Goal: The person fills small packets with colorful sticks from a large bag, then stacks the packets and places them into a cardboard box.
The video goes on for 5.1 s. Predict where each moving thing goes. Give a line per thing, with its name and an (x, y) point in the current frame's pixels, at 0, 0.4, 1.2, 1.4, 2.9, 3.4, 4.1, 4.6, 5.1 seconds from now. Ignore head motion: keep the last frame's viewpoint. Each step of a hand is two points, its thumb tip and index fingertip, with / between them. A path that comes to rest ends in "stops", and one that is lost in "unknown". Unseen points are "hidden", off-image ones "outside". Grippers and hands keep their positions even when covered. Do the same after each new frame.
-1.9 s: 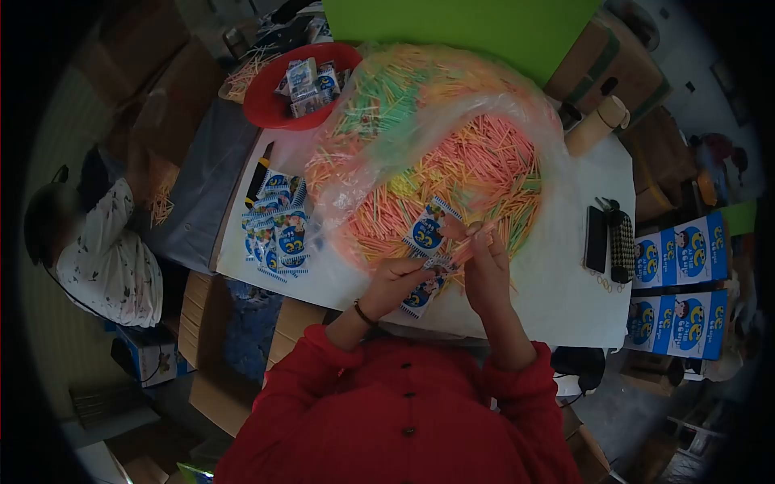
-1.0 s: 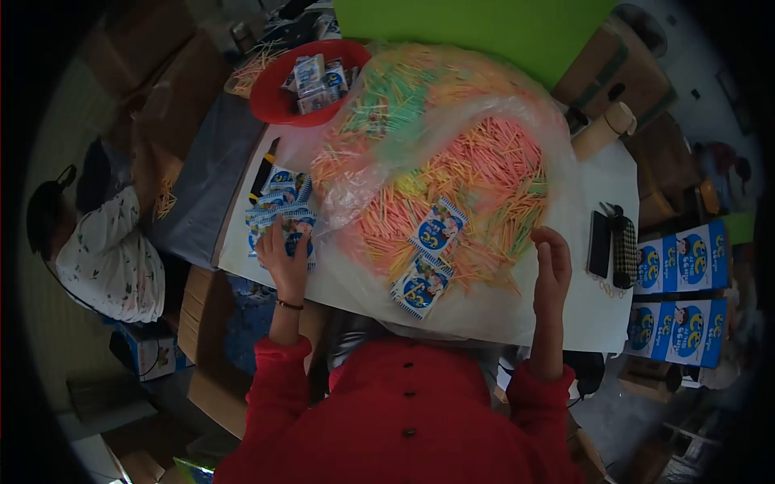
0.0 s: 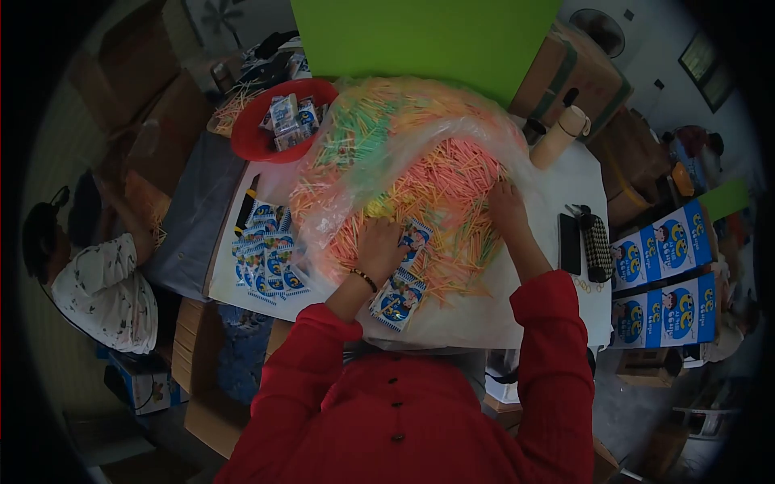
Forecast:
blue printed packet: (412, 244) (391, 243) (394, 260) (396, 264) (288, 259) (277, 255) stops
blue printed packet: (397, 300) (397, 300) (397, 300) (397, 300) (397, 300) (397, 300) (402, 293) (385, 270) (373, 251)
bunch of colorful sticks: (499, 184) (474, 212) (455, 240) (474, 232) hidden hidden hidden hidden hidden
bunch of colorful sticks: hidden hidden hidden hidden hidden hidden (454, 235) (478, 226) (484, 224)
left hand: (405, 247)/(396, 232) (388, 241)/(388, 234) (391, 258)/(400, 257) (392, 264)/(401, 260) (291, 261)/(280, 244) (350, 271)/(337, 262) (402, 283)/(385, 277) (378, 260)/(378, 250) (364, 238)/(368, 230)
right hand: (496, 201)/(497, 195) (465, 212)/(462, 206) (452, 240)/(444, 238) (483, 226)/(474, 222) (514, 237)/(509, 226) (480, 248)/(469, 241) (455, 242)/(457, 230) (473, 233)/(468, 227) (483, 221)/(478, 219)

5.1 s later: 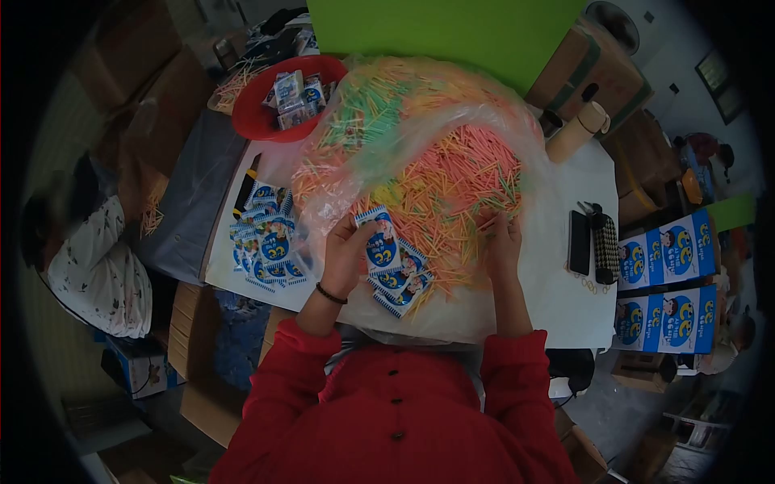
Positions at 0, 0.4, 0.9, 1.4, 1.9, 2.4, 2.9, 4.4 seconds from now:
blue printed packet: (379, 241) (387, 240) (411, 283) (418, 284) (408, 255) (407, 268) (416, 266) (277, 256)
bunch of colorful sticks: (496, 217) (484, 220) (476, 237) (473, 230) (447, 247) (473, 236) (436, 251) hidden
left hand: (370, 226)/(374, 217) (366, 226)/(381, 223) (389, 240)/(407, 245) (418, 277)/(415, 240) (403, 247)/(416, 243) (408, 265)/(412, 266) (420, 283)/(424, 270) (272, 248)/(258, 233)
right hand: (495, 213)/(490, 211) (478, 220)/(473, 220) (487, 225)/(478, 222) (461, 233)/(458, 228) (445, 246)/(436, 242) (475, 233)/(470, 230) (435, 251)/(426, 247) (488, 227)/(488, 223)

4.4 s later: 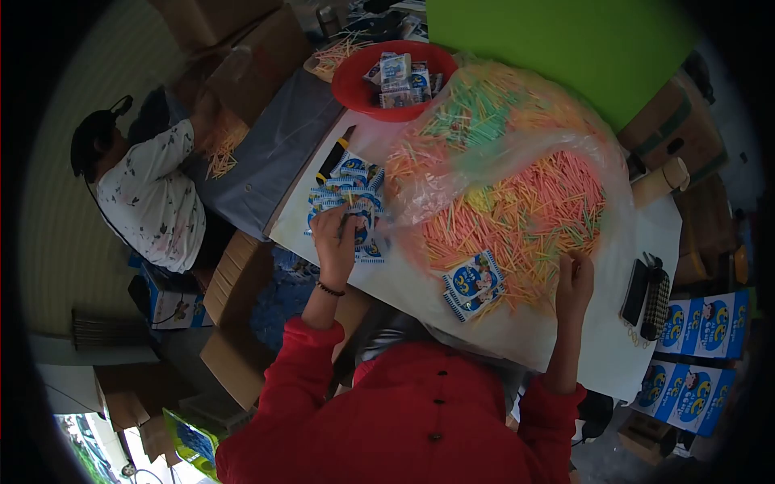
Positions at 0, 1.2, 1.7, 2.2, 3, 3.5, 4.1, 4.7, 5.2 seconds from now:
stack of filled blue packets: (349, 223) (316, 228) (324, 228) (323, 227) (304, 256) (321, 248) (349, 250) (354, 256) (217, 286)
left hand: (356, 221)/(345, 202) (332, 263)/(311, 215) (342, 256)/(318, 210) (356, 256)/(335, 210) (344, 272)/(310, 225) (360, 280)/(329, 222) (378, 267)/(350, 229) (378, 271)/(369, 245) (269, 286)/(254, 275)
right hand: (569, 255)/(568, 251) (332, 257)/(346, 209) (342, 256)/(352, 205) (367, 250)/(347, 209) (336, 268)/(351, 214) (354, 278)/(374, 213) (344, 265)/(346, 227) (384, 252)/(390, 220) (364, 259)/(371, 207)

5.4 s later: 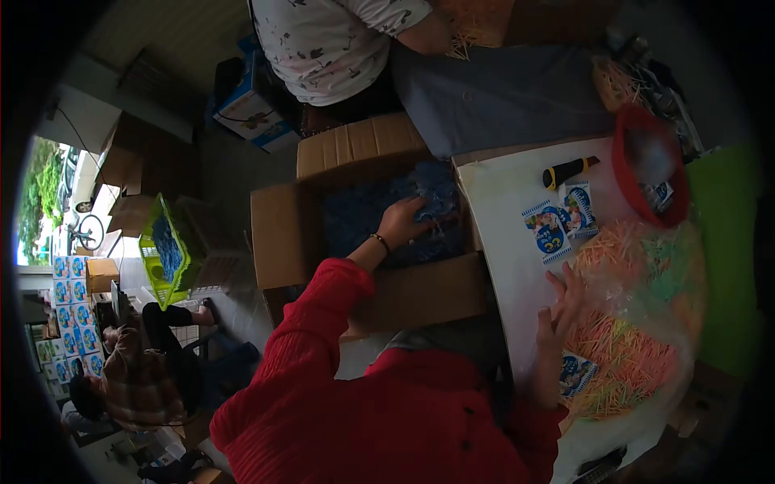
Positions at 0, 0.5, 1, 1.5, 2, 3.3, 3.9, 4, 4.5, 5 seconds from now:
stack of filled blue packets: (434, 203) (466, 219) (466, 219) hidden hidden hidden hidden hidden hidden hidden
small stack of blue packets: (547, 231) (547, 231) (555, 236) (570, 227) (513, 229) hidden hidden hidden hidden hidden
blue printed packet: hidden hidden hidden hidden hidden (574, 385) (576, 386) (576, 386) (600, 367) (607, 374)
left hand: (431, 221)/(426, 200) (453, 232)/(453, 190) (540, 229)/(534, 214) (580, 216)/(585, 214) (508, 229)/(530, 222) (574, 369)/(581, 358) (584, 363)/(590, 359) (585, 360)/(593, 355) (591, 357)/(603, 349) (608, 348)/(632, 343)
right hand: (546, 308)/(580, 273) (556, 291)/(573, 272) (563, 250)/(584, 242) (560, 258)/(587, 248) (539, 279)/(567, 256) (542, 403)/(545, 399) (596, 382)/(609, 387) (595, 376)/(608, 382) (601, 393)/(605, 388) (600, 396)/(609, 392)

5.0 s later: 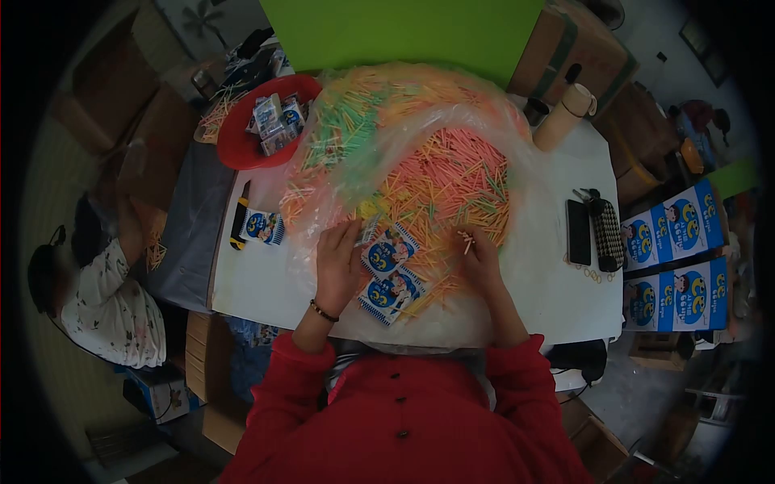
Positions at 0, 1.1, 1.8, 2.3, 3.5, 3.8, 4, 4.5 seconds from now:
blue printed packet: (387, 252) (388, 257) (409, 257) (413, 257) (280, 286) stops
bunch of colorful sticks: (467, 241) (497, 225) (447, 237) hidden hidden hidden hidden hidden
left hand: (354, 248)/(354, 219) (402, 257)/(413, 258) (412, 274)/(419, 269) (410, 264)/(420, 244) (257, 263)/(246, 254) (372, 323)/(383, 306) (398, 314)/(405, 294) (391, 296)/(407, 279)
right hand: (459, 242)/(459, 229) (499, 215)/(485, 210) (440, 239)/(421, 227) (462, 215)/(445, 210) (427, 311)/(413, 302) (439, 332)/(430, 317) (465, 338)/(463, 326) (475, 304)/(462, 296)

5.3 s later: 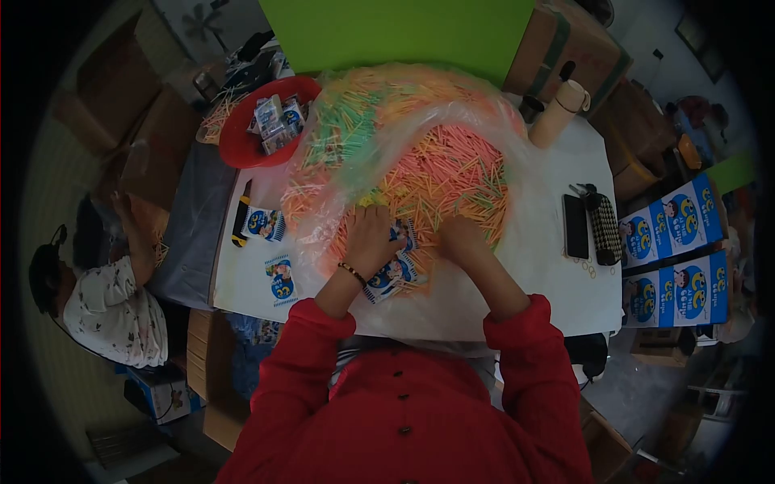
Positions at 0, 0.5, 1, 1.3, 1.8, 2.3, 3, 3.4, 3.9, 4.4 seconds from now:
blue printed packet: (398, 236) (385, 223) (388, 229) (392, 238) (391, 238) (387, 236) (408, 239) (407, 235) (282, 274) (275, 267)
bunch of colorful sticks: hidden (470, 226) (476, 193) (479, 193) (451, 215) (457, 218) (442, 214) (414, 228) hidden hidden
left hand: (399, 238)/(388, 222) (393, 214)/(392, 216) (389, 215)/(398, 216) (390, 224)/(402, 226) (387, 230)/(400, 235) (384, 225)/(396, 226) (408, 247)/(416, 239) (408, 247)/(416, 234) (294, 274)/(284, 265) (311, 279)/(304, 265)
right hand: (434, 245)/(453, 237) (452, 220)/(453, 215) (461, 199)/(467, 191) (471, 210)/(476, 200) (444, 216)/(441, 214) (455, 203)/(445, 205) (441, 215)/(431, 211) (415, 241)/(405, 222) (517, 217)/(509, 206) (529, 193)/(527, 185)

